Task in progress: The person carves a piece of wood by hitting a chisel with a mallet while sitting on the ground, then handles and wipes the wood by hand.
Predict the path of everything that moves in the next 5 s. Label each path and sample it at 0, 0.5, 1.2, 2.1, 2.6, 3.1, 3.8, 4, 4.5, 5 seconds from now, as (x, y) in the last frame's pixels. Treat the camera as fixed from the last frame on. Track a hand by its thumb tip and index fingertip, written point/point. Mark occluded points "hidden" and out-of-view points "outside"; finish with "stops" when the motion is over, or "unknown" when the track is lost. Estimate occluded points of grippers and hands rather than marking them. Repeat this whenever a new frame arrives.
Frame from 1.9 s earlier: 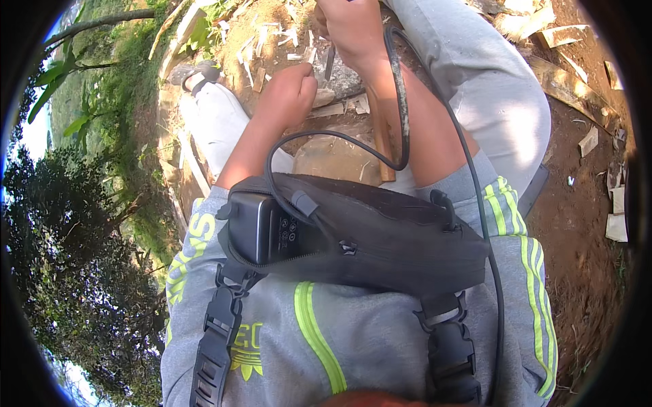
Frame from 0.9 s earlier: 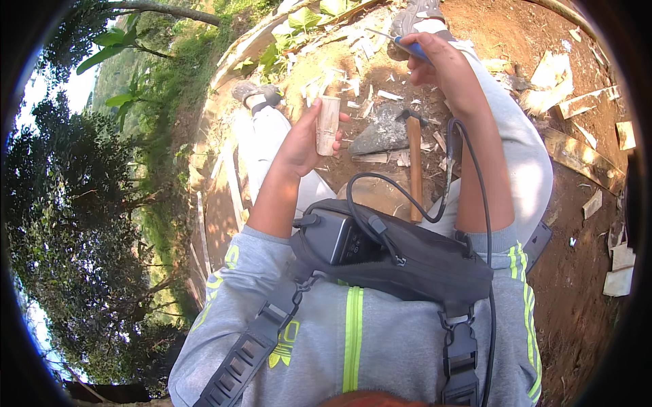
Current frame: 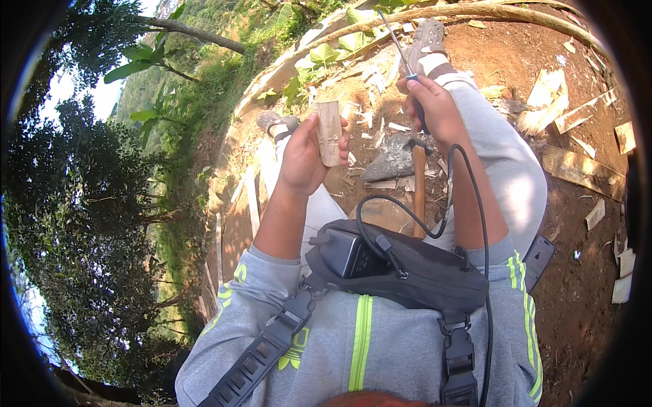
small pale wood block: (329, 134) (327, 131) (323, 127) (387, 160) (391, 158) stops
blue-handled chisel: (412, 77) (406, 82) (368, 131) (421, 180) (405, 179) (394, 177) (395, 173) (401, 183) (401, 177) (400, 172)
left hand: (310, 116)/(343, 120) (313, 120)/(341, 117) (324, 122)/(331, 126) (388, 172)/(376, 151) (398, 178)/(379, 151) stops
right hand: (408, 84)/(398, 87) (400, 91)/(399, 97) (364, 139)/(380, 137) (421, 183)/(418, 166) (411, 192)/(408, 175) (402, 191)/(400, 174) (404, 188)/(402, 170) (406, 193)/(405, 177) (408, 192)/(409, 178) (406, 187)/(405, 171)

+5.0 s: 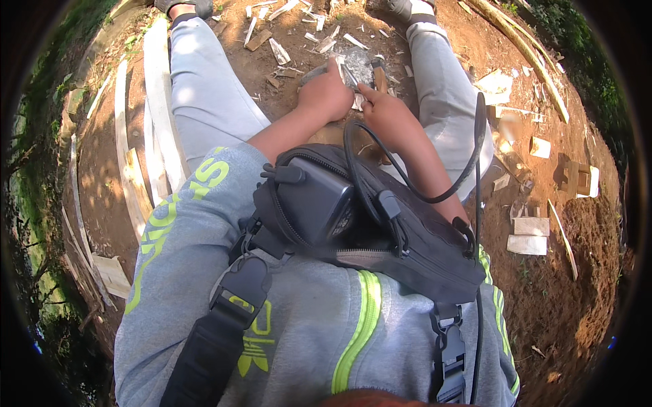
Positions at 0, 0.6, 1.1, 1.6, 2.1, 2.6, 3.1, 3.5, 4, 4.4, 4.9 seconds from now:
small pale wood block: (340, 69) (341, 68) (343, 69) (377, 73) (397, 87) (370, 73) (335, 57) (330, 66) (327, 74) stops
blue-handled chisel: (358, 85) (354, 81) (366, 82) (425, 76) (448, 90) (429, 85) (431, 113) (463, 64) (411, 41) (399, 37) (388, 30)
left hand: (344, 91)/(325, 58) (345, 87)/(324, 55) (347, 90)/(328, 57) (371, 96)/(383, 50) (390, 117)/(406, 53) (373, 76)/(381, 56) (354, 73)/(335, 55) (339, 79)/(329, 59) (337, 83)/(316, 74) (334, 85)/(318, 69) (336, 85)/(316, 77)
right hand: (366, 103)/(359, 86) (363, 98)/(357, 80) (371, 99)/(368, 83) (403, 56)/(406, 71) (411, 81)/(428, 85) (427, 87)/(419, 72) (443, 116)/(425, 94) (460, 54)/(454, 55) (418, 2)/(403, 24) outside/(390, 22) (384, 1)/(369, 21)

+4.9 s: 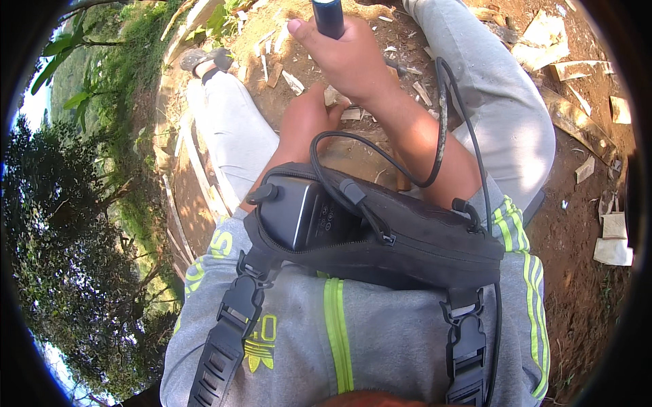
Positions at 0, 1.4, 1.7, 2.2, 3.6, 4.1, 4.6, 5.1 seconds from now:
small pale wood block: (331, 97) (329, 102) (328, 102) (330, 101) (300, 86) (252, 116) (286, 154) (276, 136)
blue-handled chisel: (330, 43) (323, 46) (324, 44) (334, 32) (366, 13) outside (337, 83) (383, 89)
left hand: (345, 105)/(323, 103) (343, 106)/(324, 99) (341, 109)/(324, 98) (344, 107)/(325, 102) (292, 67)/(304, 64) (252, 99)/(265, 76) (290, 147)/(309, 126) (275, 126)/(286, 112)
right hand: (291, 21)/(308, 43) (286, 35)/(305, 54) (287, 36)/(310, 59) (290, 25)/(311, 50) (342, 10)/outside (366, 22)/outside (306, 125)/(313, 105) (382, 97)/(381, 103)

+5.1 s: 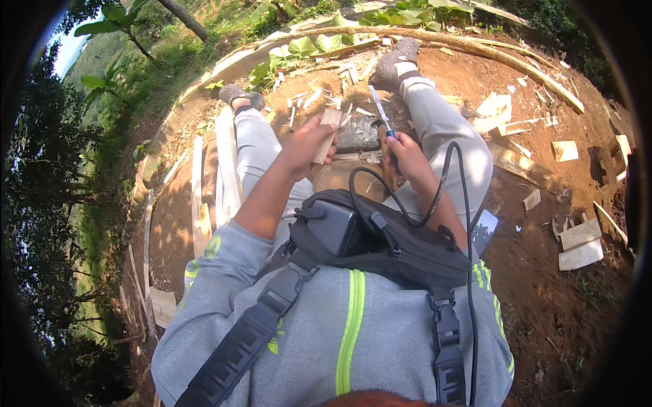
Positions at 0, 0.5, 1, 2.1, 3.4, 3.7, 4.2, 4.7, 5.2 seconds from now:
small pale wood block: (326, 135) (347, 132) (352, 137) stops
blue-handled chisel: (389, 132) (385, 153) (375, 158) (372, 146) (381, 158) (370, 162) (369, 160) stops
left hand: (332, 126)/(336, 125) (353, 139)/(340, 128) (356, 140)/(348, 132) (355, 147)/(348, 137) (354, 141)/(348, 133) stops
right hand: (388, 136)/(385, 142) (389, 163)/(384, 147) (377, 167)/(376, 151) (371, 160)/(370, 146) (382, 162)/(389, 158) (370, 170)/(372, 158) (369, 165)/(369, 152) (368, 158)/(370, 147) (367, 164)/(370, 152)

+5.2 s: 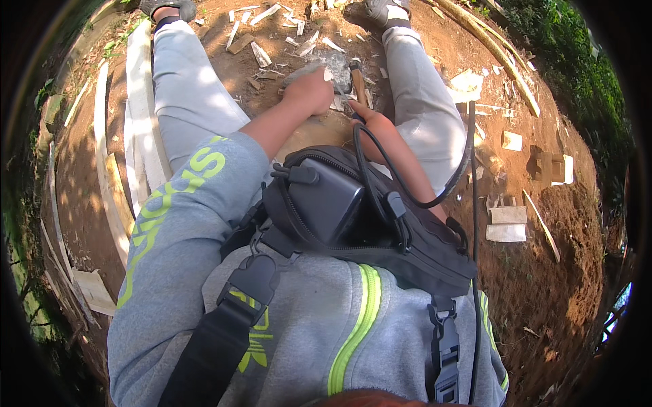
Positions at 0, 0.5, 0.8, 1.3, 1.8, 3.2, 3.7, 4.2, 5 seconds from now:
small pale wood block: (327, 75) (329, 76) (327, 76) (327, 90) (321, 89) (319, 87) (321, 87) (315, 89) (314, 85)
blue-handled chisel: (354, 112) (355, 110) (355, 112) (353, 109) (353, 107) (351, 101) (352, 97) (380, 99) (370, 98)
right hand: (353, 122)/(352, 105) (353, 116)/(353, 101) (355, 119)/(352, 104) (354, 117)/(351, 99) (356, 115)/(351, 99) (357, 112)/(349, 98) (359, 110)/(351, 96) (391, 108)/(375, 91) (367, 101)/(369, 89)

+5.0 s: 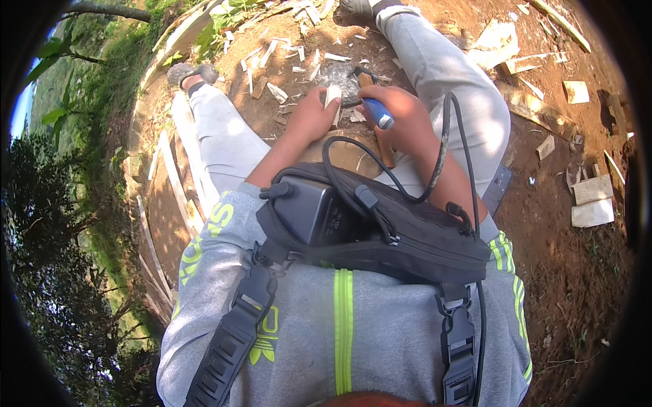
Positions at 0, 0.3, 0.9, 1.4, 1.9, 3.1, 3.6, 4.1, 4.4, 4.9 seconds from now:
small pale wood block: (332, 103) (333, 105) (333, 106) (334, 92) (330, 92) hidden (323, 93) stops
blue-handled chisel: (367, 104) (346, 121) (343, 118) (358, 102) (380, 76) (347, 95) (302, 79) (303, 82) (306, 80) (309, 75)
wooden-handled claw hammer: (377, 120) (377, 120) (377, 120) (377, 120) (377, 120) (377, 120) (374, 118) (381, 112) (381, 102) (391, 92)
left hand: (338, 101)/(323, 93) (328, 100)/(319, 88) (331, 106)/(327, 92) (331, 102)/(330, 85) (326, 99)/(331, 84) (349, 103)/(356, 77) (287, 81)/(293, 72) (294, 83)/(299, 78) (297, 80)/(302, 74) (305, 75)/(310, 71)
right hand: (366, 108)/(361, 96) (355, 130)/(341, 118) (352, 131)/(337, 117) (358, 118)/(351, 98) (375, 80)/(379, 72) (350, 103)/(348, 90) (368, 107)/(384, 84) (373, 106)/(379, 82) (374, 95)/(382, 72) (378, 85)/(375, 81)

